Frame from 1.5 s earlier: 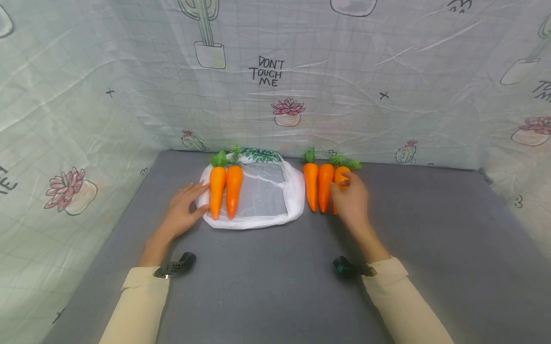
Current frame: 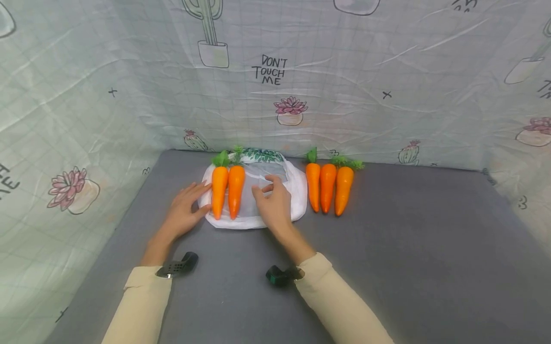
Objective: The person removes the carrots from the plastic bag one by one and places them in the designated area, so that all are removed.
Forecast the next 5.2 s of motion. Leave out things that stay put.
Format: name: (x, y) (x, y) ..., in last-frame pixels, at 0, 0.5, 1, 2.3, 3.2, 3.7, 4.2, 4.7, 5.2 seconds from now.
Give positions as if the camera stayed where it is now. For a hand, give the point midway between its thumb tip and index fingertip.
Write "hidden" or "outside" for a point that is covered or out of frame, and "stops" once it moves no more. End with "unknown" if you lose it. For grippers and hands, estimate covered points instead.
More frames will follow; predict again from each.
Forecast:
orange carrot with feathery leaves: (236, 188) (236, 188) (236, 188) (237, 189) (238, 188) (242, 181) (258, 173) (283, 169) (307, 168)
right hand: (257, 181) (240, 187) (236, 189) (235, 194) (236, 192) (241, 186) (258, 178) (284, 174) (309, 173)

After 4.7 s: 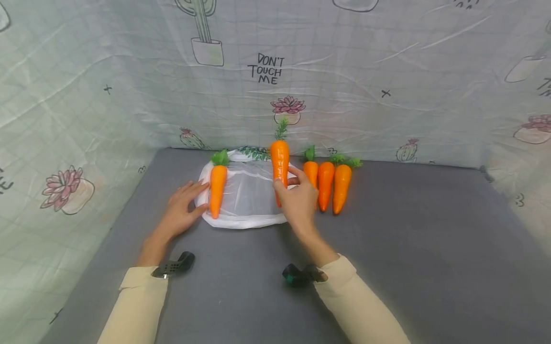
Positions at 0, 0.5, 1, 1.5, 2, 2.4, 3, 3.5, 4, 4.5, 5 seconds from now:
orange carrot with feathery leaves: (280, 168) (304, 167) (327, 167) (347, 169) (359, 173) (365, 178) (365, 185) (362, 189) stops
right hand: (281, 174) (306, 172) (328, 173) (349, 175) (360, 177) (366, 182) (367, 189) (363, 193) stops

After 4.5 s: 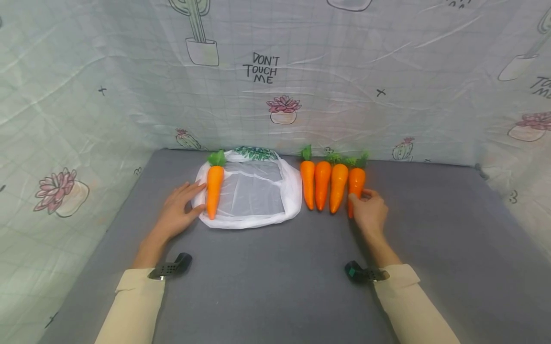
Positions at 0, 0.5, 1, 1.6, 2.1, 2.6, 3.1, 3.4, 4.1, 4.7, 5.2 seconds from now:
right hand: (358, 193) (357, 193) (359, 191) (353, 182) (329, 178) (305, 176) (278, 177) (266, 179) (236, 186) (218, 189) (214, 191)

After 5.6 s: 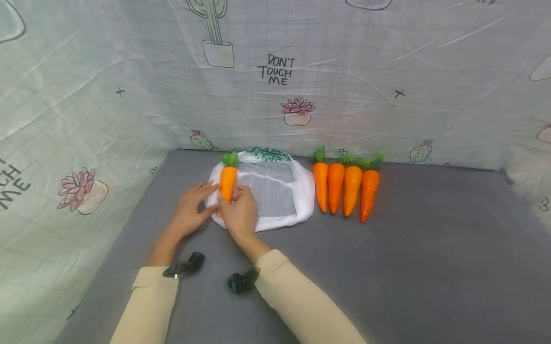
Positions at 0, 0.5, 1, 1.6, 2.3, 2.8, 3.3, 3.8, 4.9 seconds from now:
orange carrot with broad leaves: (227, 190) (227, 191) (230, 190) (232, 188) (245, 178) (264, 170) (284, 171) (311, 174) (358, 179)
right hand: (226, 192) (227, 194) (228, 194) (231, 192) (244, 183) (263, 176) (285, 176) (312, 180) (361, 185)

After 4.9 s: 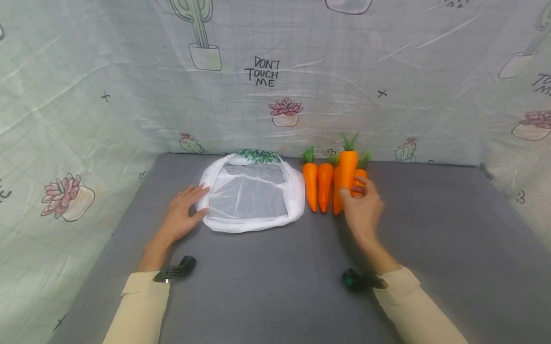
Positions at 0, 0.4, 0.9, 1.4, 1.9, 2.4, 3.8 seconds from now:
orange carrot with broad leaves: (346, 177) (363, 178) (374, 182) (376, 186) (375, 191) stops
right hand: (349, 183) (366, 184) (377, 187) (380, 190) (379, 194) stops

